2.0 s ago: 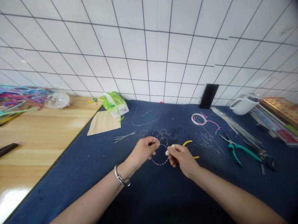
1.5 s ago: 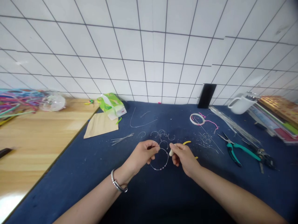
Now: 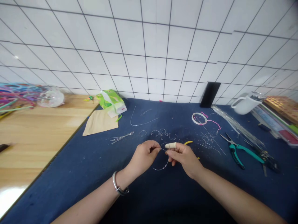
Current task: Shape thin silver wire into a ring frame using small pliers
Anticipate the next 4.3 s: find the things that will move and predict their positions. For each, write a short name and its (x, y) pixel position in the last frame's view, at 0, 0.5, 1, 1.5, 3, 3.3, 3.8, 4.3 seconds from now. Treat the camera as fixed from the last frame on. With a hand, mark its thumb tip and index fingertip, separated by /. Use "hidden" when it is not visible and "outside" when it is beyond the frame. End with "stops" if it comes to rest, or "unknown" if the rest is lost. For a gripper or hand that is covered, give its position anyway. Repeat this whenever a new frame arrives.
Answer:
right hand: (169, 152)/(167, 147) (169, 153)/(166, 147) (168, 156)/(166, 144) (169, 158)/(166, 146) (170, 156)/(166, 151) (170, 157)/(165, 146) (170, 152)/(166, 156) (170, 153)/(167, 148)

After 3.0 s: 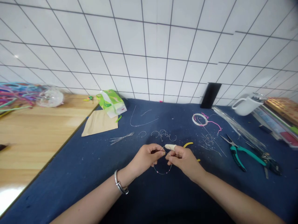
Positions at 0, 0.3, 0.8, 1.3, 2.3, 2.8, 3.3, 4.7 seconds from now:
yellow-handled small pliers: (188, 149) (188, 149) (188, 149) (188, 149) (182, 155) (183, 157) (185, 160) (183, 155)
right hand: (170, 158)/(166, 153) (170, 159)/(166, 147) (170, 154)/(166, 157) (170, 155)/(167, 150) (180, 161)/(178, 150) (183, 160)/(183, 158) (175, 152)/(175, 150) (174, 146)/(175, 146)

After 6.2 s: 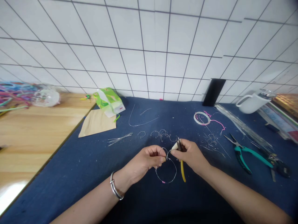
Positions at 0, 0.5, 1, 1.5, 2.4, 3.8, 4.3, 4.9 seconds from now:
thin silver wire ring frame: (166, 169) (165, 169) (159, 169) (159, 174) (163, 167) (165, 167) (163, 172) (161, 171)
yellow-handled small pliers: (182, 159) (181, 161) (187, 164) (181, 172) stops
left hand: (166, 159)/(166, 156) (166, 159)/(166, 157) (163, 158)/(163, 158) (165, 166)/(166, 165) (164, 160)/(162, 159) (165, 157)/(162, 157) (166, 159)/(162, 158) (164, 157)/(161, 157)
right hand: (173, 151)/(175, 151) (172, 152)/(174, 151) (177, 157)/(181, 156) (172, 159)/(169, 160) (171, 155)/(172, 157) (173, 154)/(171, 151) (172, 154)/(169, 151) (172, 157)/(170, 159)

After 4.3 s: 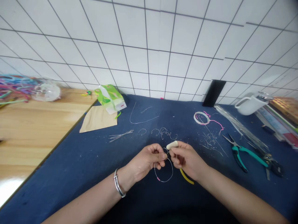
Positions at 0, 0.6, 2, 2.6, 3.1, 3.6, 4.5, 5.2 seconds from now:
left hand: (167, 155)/(164, 155) (166, 153)/(162, 153) (168, 155)/(164, 156) (169, 157)/(164, 159) (167, 155)/(165, 156) (166, 152)/(163, 154) (166, 152)/(163, 154) (169, 160)/(168, 160)
right hand: (173, 151)/(170, 148) (173, 154)/(171, 156) (174, 152)/(171, 152) (175, 151)/(175, 155) (174, 152)/(176, 158) (175, 154)/(171, 149) (177, 153)/(172, 147) (175, 152)/(173, 148)

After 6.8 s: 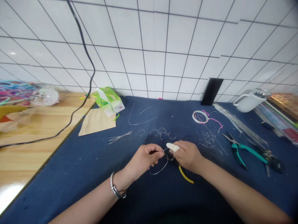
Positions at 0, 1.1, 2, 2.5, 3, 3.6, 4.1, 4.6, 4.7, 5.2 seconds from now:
yellow-handled small pliers: (180, 167) (180, 166) (190, 150) (182, 153) (181, 152) (190, 141) (181, 153) (182, 156) stops
left hand: (165, 153)/(163, 156) (161, 150)/(163, 152) (160, 149)/(162, 151) (161, 147)/(161, 150) (162, 146)/(162, 151) (160, 145)/(161, 149) (162, 147)/(163, 151) (164, 153)/(164, 158) stops
right hand: (173, 152)/(173, 151) (187, 166)/(181, 159) (187, 156)/(191, 146) (180, 157)/(183, 152) (180, 156)/(184, 152) (186, 145)/(186, 139) (178, 157)/(177, 149) (179, 161)/(177, 148) stops

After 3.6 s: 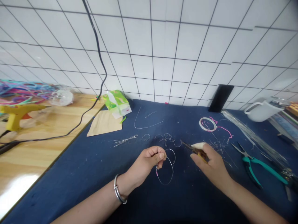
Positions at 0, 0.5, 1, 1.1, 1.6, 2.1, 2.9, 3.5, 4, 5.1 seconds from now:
thin silver wire ring frame: (165, 169) (166, 174) (165, 180) (165, 180) (166, 180) (167, 182) (169, 173) (168, 178) (168, 175) (171, 175)
yellow-handled small pliers: (198, 152) (188, 164) (188, 168) (188, 168) (187, 168) (188, 167) (188, 165) (189, 163) (188, 162) (185, 162)
left hand: (165, 153)/(166, 158) (167, 157)/(168, 161) (169, 163)/(169, 168) (169, 163)/(168, 168) (169, 162)/(168, 168) (169, 161)/(167, 168) (169, 159)/(167, 167) (169, 159)/(167, 167) (167, 157)/(166, 165) (170, 162)/(174, 169)
right hand: (193, 156)/(193, 149) (184, 169)/(183, 159) (184, 173)/(183, 158) (184, 174)/(184, 158) (182, 174)/(185, 157) (184, 170)/(187, 157) (183, 169)/(185, 157) (185, 169)/(185, 155) (185, 167)/(186, 154) (184, 180)/(182, 181)

